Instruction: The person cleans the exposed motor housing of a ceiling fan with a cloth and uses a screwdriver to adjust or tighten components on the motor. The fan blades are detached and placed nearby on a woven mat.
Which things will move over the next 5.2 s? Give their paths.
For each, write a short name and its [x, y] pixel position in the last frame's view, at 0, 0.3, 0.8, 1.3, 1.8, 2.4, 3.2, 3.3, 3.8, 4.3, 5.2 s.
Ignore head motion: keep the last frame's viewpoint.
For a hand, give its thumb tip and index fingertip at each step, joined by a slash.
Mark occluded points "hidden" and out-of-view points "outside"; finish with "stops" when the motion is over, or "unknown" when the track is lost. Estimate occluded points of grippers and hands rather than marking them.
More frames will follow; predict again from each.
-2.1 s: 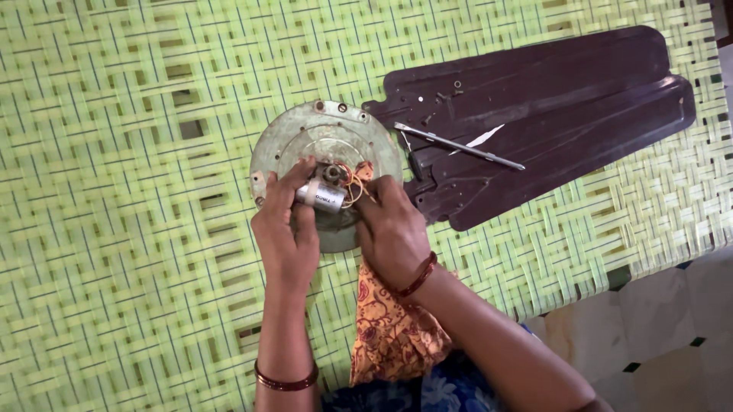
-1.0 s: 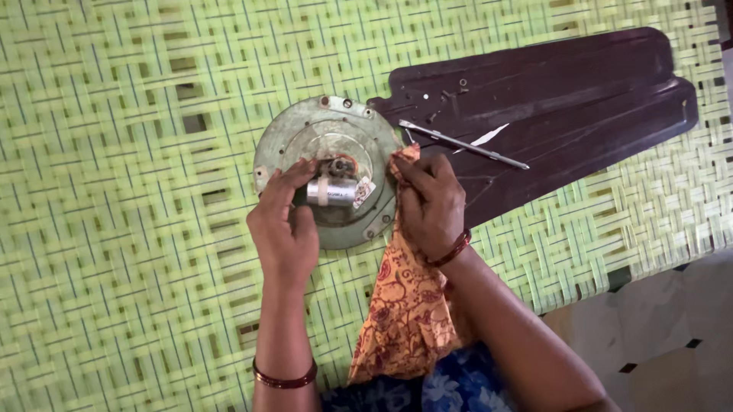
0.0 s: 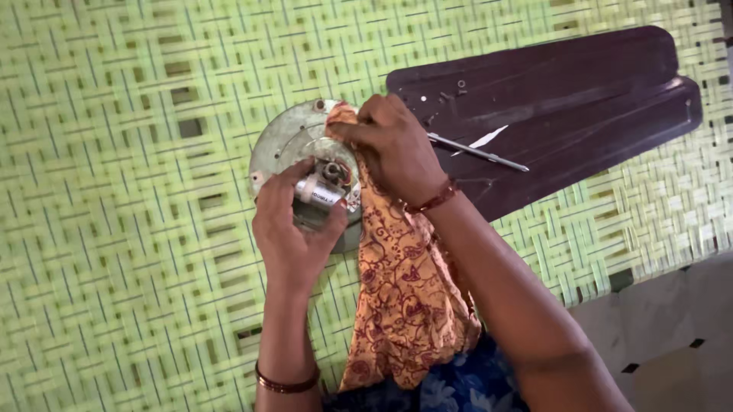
round metal ceiling fan motor: [328, 175] [323, 178] [327, 180] [328, 183] [328, 181] [309, 187] stops
orange patterned cloth: [403, 284] [408, 295] [418, 307] [416, 310] [412, 310] [409, 306] [421, 308] [417, 307] [412, 310] [407, 318] [409, 316]
left hand: [338, 204]/[308, 165] [340, 206]/[308, 168] [342, 207]/[309, 168] [343, 209]/[310, 167] [333, 209]/[290, 152] [310, 214]/[279, 158] [328, 195]/[297, 154] [329, 195]/[300, 154] [327, 192]/[302, 151] [322, 195]/[287, 150] [344, 211]/[317, 174]
right hand: [349, 141]/[340, 131] [383, 157]/[368, 139] [415, 194]/[396, 187] [411, 163]/[400, 158] [375, 161]/[378, 146] [405, 180]/[395, 177] [408, 161]/[398, 154] [398, 165]/[384, 150] [383, 196]/[362, 195] [365, 189]/[351, 169] [371, 178]/[362, 167]

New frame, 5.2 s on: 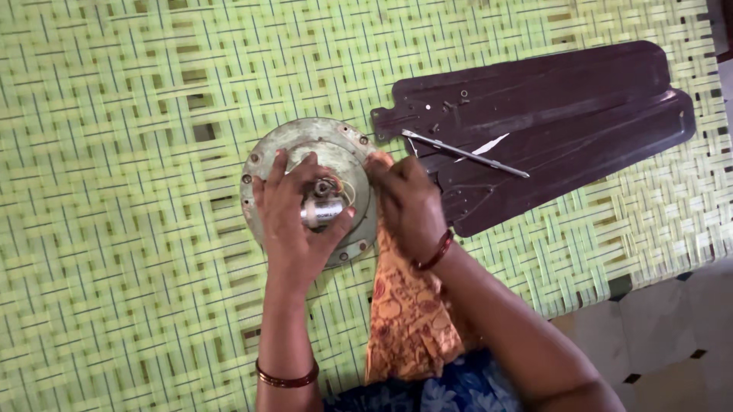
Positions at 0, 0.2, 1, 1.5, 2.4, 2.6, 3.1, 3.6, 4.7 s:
left hand: [350, 212]/[325, 176] [347, 212]/[322, 174] [343, 215]/[318, 174] [341, 214]/[317, 171] [335, 218]/[308, 165] [335, 217]/[310, 165] [351, 227]/[312, 166] [344, 235]/[307, 170] [316, 213]/[300, 161]
right hand: [375, 182]/[366, 173] [355, 189]/[349, 178] [389, 207]/[374, 194] [376, 193]/[378, 176] [379, 206]/[353, 211] [357, 197]/[341, 182] [379, 205]/[351, 201] [386, 200]/[367, 187] [370, 187]/[344, 171]

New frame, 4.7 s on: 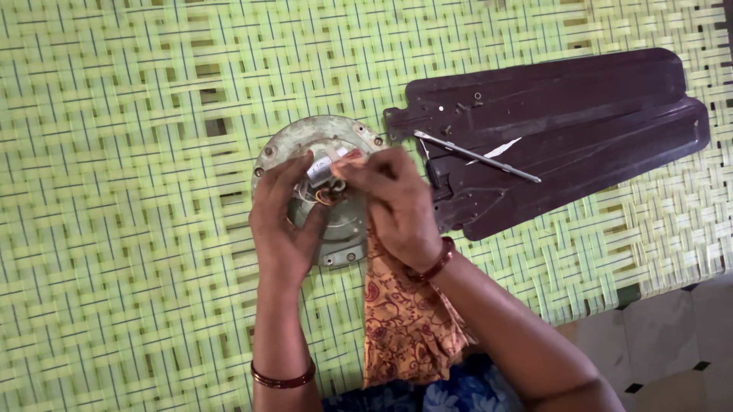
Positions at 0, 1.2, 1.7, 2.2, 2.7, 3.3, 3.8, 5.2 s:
orange patterned cloth: [408, 320] [406, 330] [403, 337] [403, 331] [404, 336] [405, 326] [406, 329] [406, 320]
left hand: [323, 210]/[308, 156] [324, 202]/[301, 165] [332, 210]/[295, 184] [321, 222]/[305, 169] [337, 220]/[300, 185] [334, 221]/[309, 184] stops
right hand: [378, 185]/[352, 167] [376, 214]/[356, 201] [368, 224]/[351, 216] [375, 203]/[360, 183] [369, 220]/[350, 209] [384, 194]/[361, 170] [368, 221]/[354, 199] [365, 172]/[358, 155]

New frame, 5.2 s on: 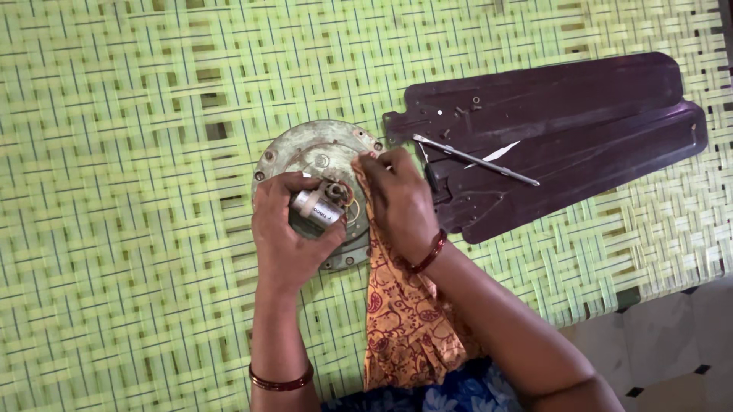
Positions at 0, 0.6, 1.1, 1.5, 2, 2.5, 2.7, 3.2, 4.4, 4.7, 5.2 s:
orange patterned cloth: [407, 320] [399, 336] [397, 348] [400, 351] [400, 348] [402, 344] [397, 350] [402, 342] [381, 353] [368, 349] [342, 314]
left hand: [338, 222]/[310, 186] [339, 221]/[313, 185] [343, 223]/[311, 188] [327, 201]/[310, 189] [323, 203]/[312, 196] [285, 191]/[263, 161] [265, 192]/[259, 158] [288, 216]/[279, 242] [326, 260]/[329, 270] [313, 249]/[326, 240] [229, 195]/[211, 199]
right hand: [366, 173]/[359, 156] [360, 220]/[358, 205] [351, 242]/[350, 219] [359, 243]/[353, 223] [363, 243]/[358, 226] [363, 220]/[365, 213] [366, 240]/[360, 222] [375, 230]/[376, 214] [341, 265]/[332, 248] [332, 249]/[325, 238] [324, 217]/[354, 154]

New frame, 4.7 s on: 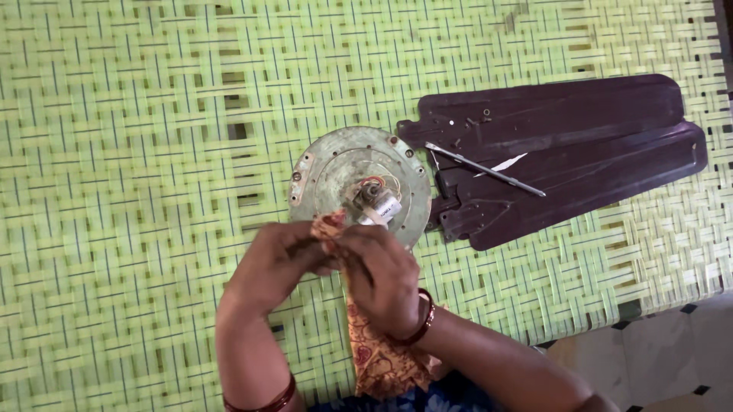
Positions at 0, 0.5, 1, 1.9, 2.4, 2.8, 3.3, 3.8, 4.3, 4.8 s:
orange patterned cloth: [381, 349] [353, 315] [369, 326] [377, 335] [389, 324] [385, 335] [382, 316] [376, 319] [380, 334] [378, 334]
small black-handled screwdriver: [440, 177] [440, 177] [440, 177] [440, 177] [440, 177] [440, 177] [440, 177] [440, 177] [446, 176] [426, 239]
left hand: [329, 249]/[341, 241] [250, 193]/[233, 196] [296, 192]/[293, 178] [343, 242]/[330, 232] [351, 208]/[356, 190] [357, 236]/[351, 224] [331, 200]/[325, 192] [311, 199]/[304, 183] [336, 202]/[342, 170] [360, 217]/[354, 191]
right hand: [350, 249]/[345, 238] [342, 219]/[376, 159] [364, 213]/[363, 168] [375, 215]/[374, 177] [368, 215]/[382, 168] [375, 221]/[381, 170] [382, 222]/[385, 166] [455, 156]/[455, 142] [446, 182]/[457, 184] [418, 239]/[422, 247]

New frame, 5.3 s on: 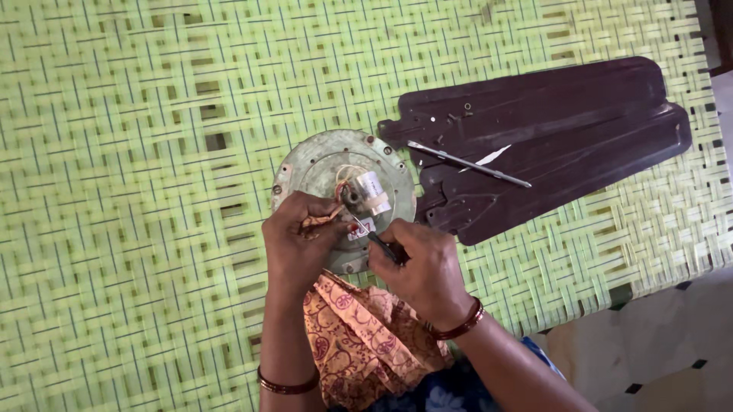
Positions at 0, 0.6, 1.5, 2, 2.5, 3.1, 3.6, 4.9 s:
small black-handled screwdriver: [377, 240] [370, 235] [366, 232] [378, 236] [380, 237] [380, 242] [391, 227] [411, 212]
left hand: [344, 228]/[331, 215] [341, 226]/[329, 214] [340, 224]/[324, 212] [341, 224]/[324, 211] [341, 224]/[324, 212] [343, 226]/[324, 211] [349, 232]/[336, 223] [358, 228]/[326, 176]
right hand: [370, 242]/[383, 247] [365, 240]/[374, 245] [361, 238]/[366, 245] [371, 240]/[379, 248] [372, 240]/[380, 249] [372, 242]/[384, 254] [384, 231]/[394, 236] [409, 211]/[408, 213]

